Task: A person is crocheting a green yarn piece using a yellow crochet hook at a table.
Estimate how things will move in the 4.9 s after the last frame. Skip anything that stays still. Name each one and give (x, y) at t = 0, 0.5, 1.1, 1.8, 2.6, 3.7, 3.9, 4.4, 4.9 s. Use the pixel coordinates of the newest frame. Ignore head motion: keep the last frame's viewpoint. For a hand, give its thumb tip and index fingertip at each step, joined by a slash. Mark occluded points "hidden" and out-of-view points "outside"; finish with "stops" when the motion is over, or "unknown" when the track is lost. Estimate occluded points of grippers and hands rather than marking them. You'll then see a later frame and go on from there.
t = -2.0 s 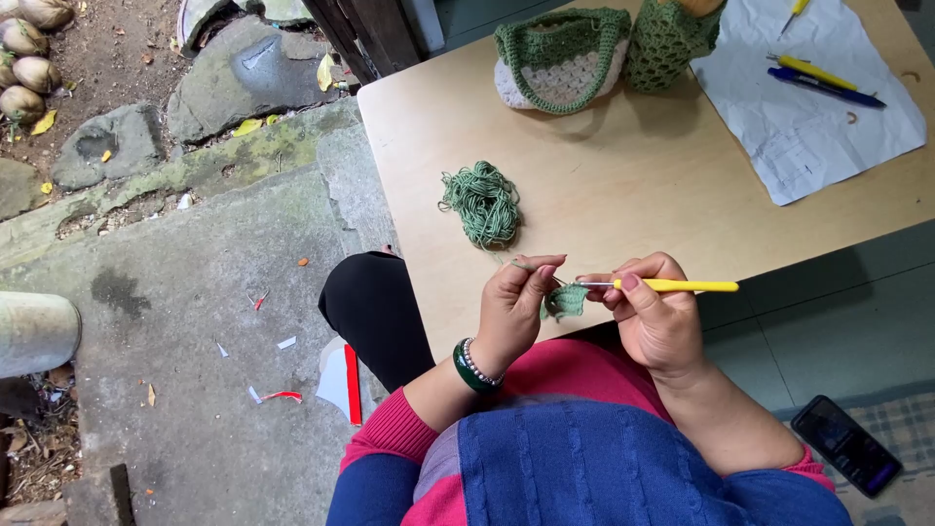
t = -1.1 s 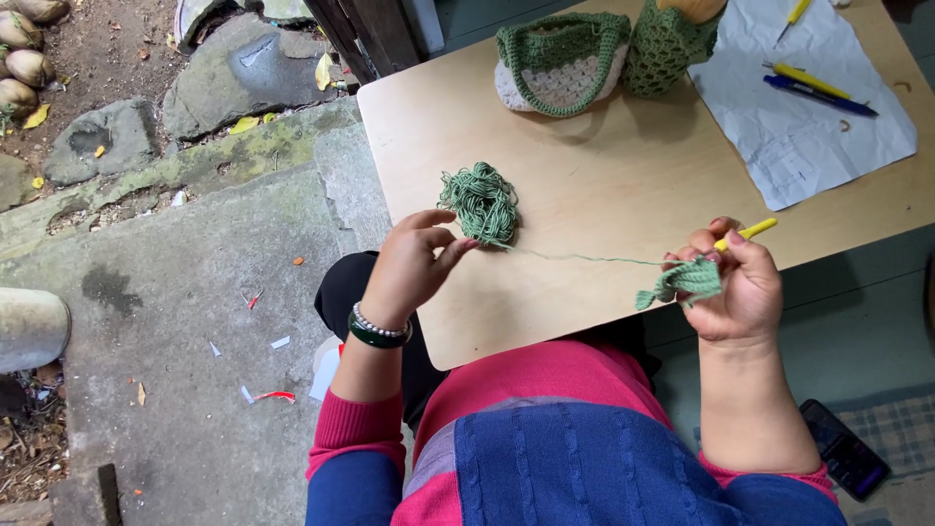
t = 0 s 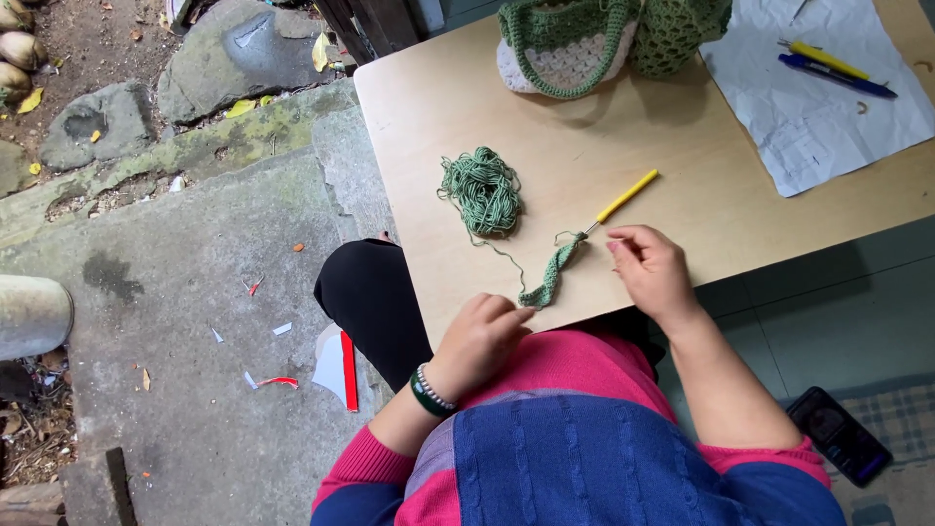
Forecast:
green crocheted strip: (552, 273) (563, 247) (538, 252) (543, 250) (573, 237) (541, 259) (543, 258) (543, 253) (542, 244)
left hand: (526, 326)/(532, 310) (534, 294)/(538, 285) (500, 259)/(497, 254) (523, 280)/(528, 260) (572, 290)/(551, 242) (500, 301)/(478, 294) (499, 294)/(496, 272) (516, 248)/(518, 241) (541, 243)/(540, 243)
right hand: (614, 243)/(608, 231) (576, 257)/(584, 252) (533, 291)/(525, 248) (544, 316)/(555, 251) (557, 301)/(555, 254) (544, 300)/(554, 253) (543, 297)/(553, 252) (542, 295)/(559, 250) (537, 265)/(548, 237)

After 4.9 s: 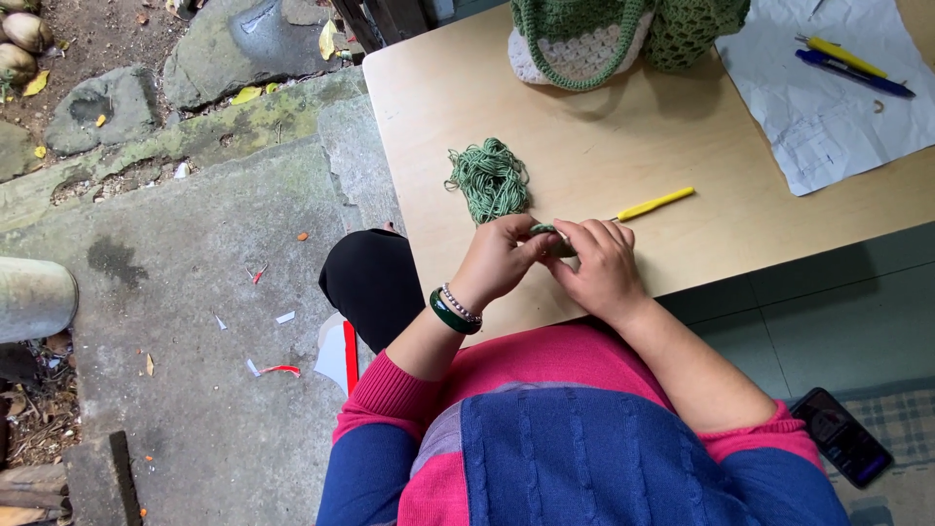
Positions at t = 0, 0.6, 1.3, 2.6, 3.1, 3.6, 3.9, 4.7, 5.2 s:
green crocheted strip: (552, 237) (621, 220) (571, 260) (555, 268) (545, 271) stops
left hand: (552, 235)/(551, 236) (537, 258)/(536, 252) (529, 267)/(539, 249) (520, 292)/(520, 288) (494, 306)/(501, 283) (519, 327)/(517, 282) (525, 319)/(514, 278) (510, 314)/(508, 281) (515, 314)/(498, 266)
right hand: (547, 257)/(559, 229) (606, 225)/(604, 220) (620, 237)/(606, 222) (556, 315)/(562, 260) (564, 320)/(565, 271) (548, 316)/(552, 258) (561, 311)/(573, 254) (582, 309)/(591, 264) (580, 311)/(593, 261)

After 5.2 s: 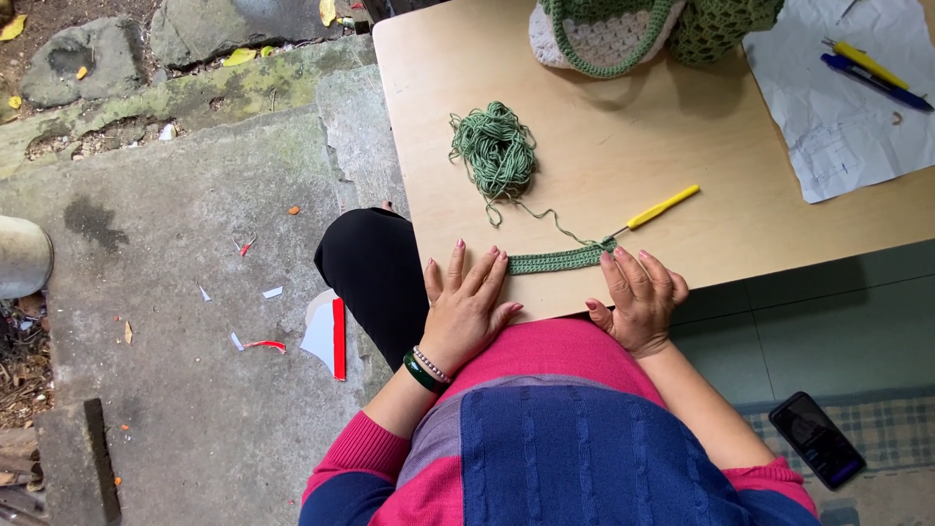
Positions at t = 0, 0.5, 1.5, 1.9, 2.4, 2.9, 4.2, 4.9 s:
yellow crochet hook: (656, 210) (656, 210) (616, 259) (642, 319) hidden hidden (619, 296) (654, 270)
green crocheted strip: (555, 262) (552, 263) (589, 255) (607, 265) (589, 254) (561, 282) (570, 266) (586, 275)
left hand: (520, 308)/(506, 258) (518, 301)/(502, 257) (581, 243)/(591, 239) (592, 255)/(596, 254) (605, 299)/(582, 292) (575, 254)/(584, 253) (577, 258)/(570, 199) (597, 282)/(574, 202)
right hand: (587, 308)/(603, 258) (583, 303)/(599, 258) (624, 274)/(613, 248) (599, 272)/(598, 273) (603, 266)/(597, 267) (605, 277)/(604, 278) (609, 291)/(604, 266) (631, 262)/(639, 263)

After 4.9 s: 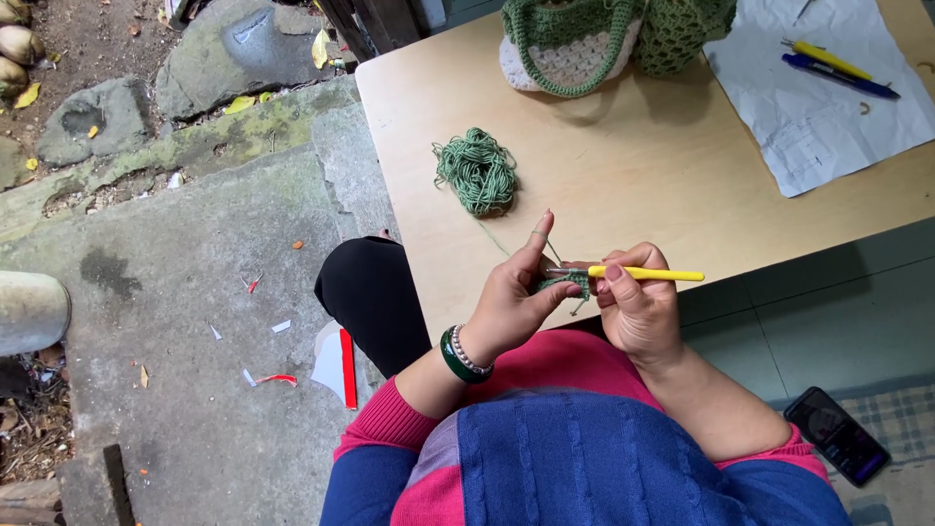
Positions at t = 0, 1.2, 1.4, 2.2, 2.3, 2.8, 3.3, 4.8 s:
yellow crochet hook: (631, 273) (660, 262) (650, 274) (607, 272) (610, 272) (655, 298) (668, 322) (666, 287)
green crocheted strip: (567, 283) (594, 290) (588, 288) (563, 262) (563, 265) (555, 298) (550, 324) (573, 316)
left hand: (578, 289)/(549, 215) (589, 304)/(579, 271) (592, 294)/(581, 237) (571, 260)/(550, 225) (571, 268)/(550, 225) (574, 304)/(561, 248) (566, 333)/(582, 284) (566, 310)/(573, 273)
right hand: (608, 268)/(617, 268) (617, 268)/(627, 259) (620, 267)/(630, 265) (610, 265)/(592, 254) (614, 266)/(595, 253) (631, 302)/(620, 287) (636, 331)/(623, 321) (634, 281)/(631, 287)

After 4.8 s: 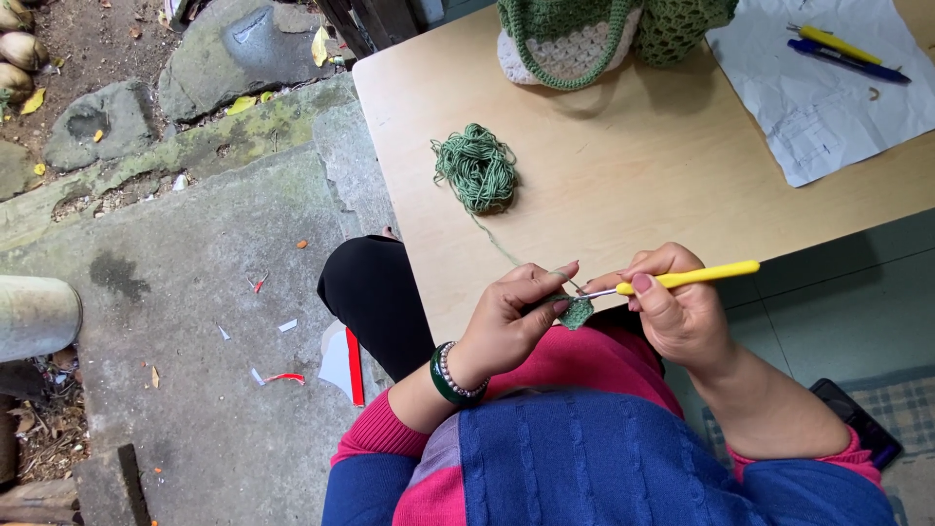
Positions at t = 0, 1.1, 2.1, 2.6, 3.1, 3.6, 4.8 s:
yellow crochet hook: (669, 281) (657, 339) (614, 279) (655, 310) (646, 307) (638, 290) (667, 320)
green crocheted strip: (574, 311) (563, 296) (560, 271) (559, 311) (569, 309) (557, 284) (553, 325)
left hand: (567, 306)/(573, 268) (563, 288)/(566, 246) (574, 277)/(545, 230) (567, 316)/(567, 255) (570, 309)/(567, 259) (569, 281)/(545, 232) (561, 331)/(583, 272)
right hand: (636, 274)/(633, 281) (619, 336)/(610, 321) (610, 273)/(594, 259) (623, 316)/(617, 303) (623, 307)/(611, 295) (616, 279)/(606, 274) (631, 332)/(624, 323)

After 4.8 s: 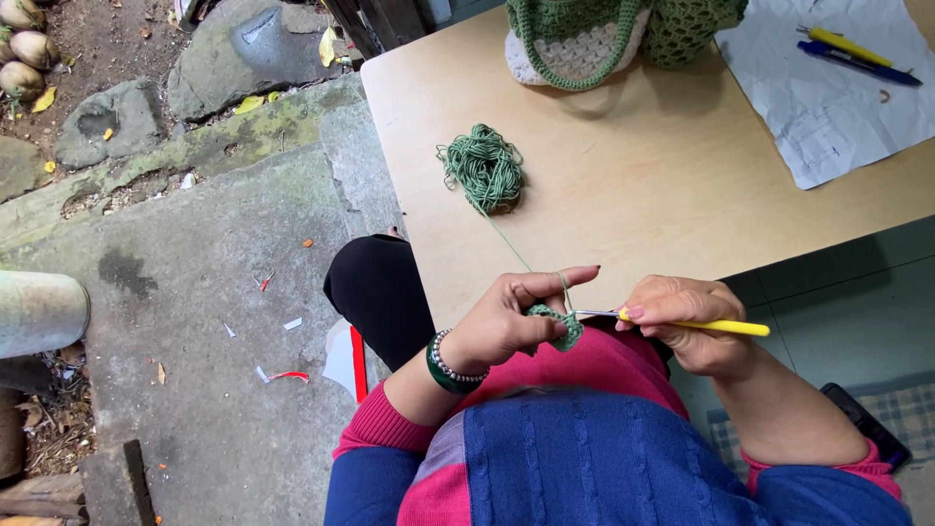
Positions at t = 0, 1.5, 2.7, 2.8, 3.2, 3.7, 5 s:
yellow crochet hook: (675, 320) (681, 284) (682, 313) (664, 290) (635, 279) (642, 284) (659, 276)
green crocheted strip: (560, 324) (583, 319) (576, 300) (583, 301) (577, 290) (569, 284) (594, 310)
left hand: (568, 331)/(590, 272) (579, 314)/(584, 276) (576, 297)/(578, 254) (581, 296)/(583, 254) (586, 288)/(573, 237) (579, 284)/(556, 229) (591, 305)/(593, 267)
right hand: (638, 332)/(631, 323) (648, 280)/(645, 287) (649, 309)/(635, 306) (642, 286)/(630, 283) (625, 270)/(609, 264) (630, 281)/(620, 267) (640, 274)/(628, 275)

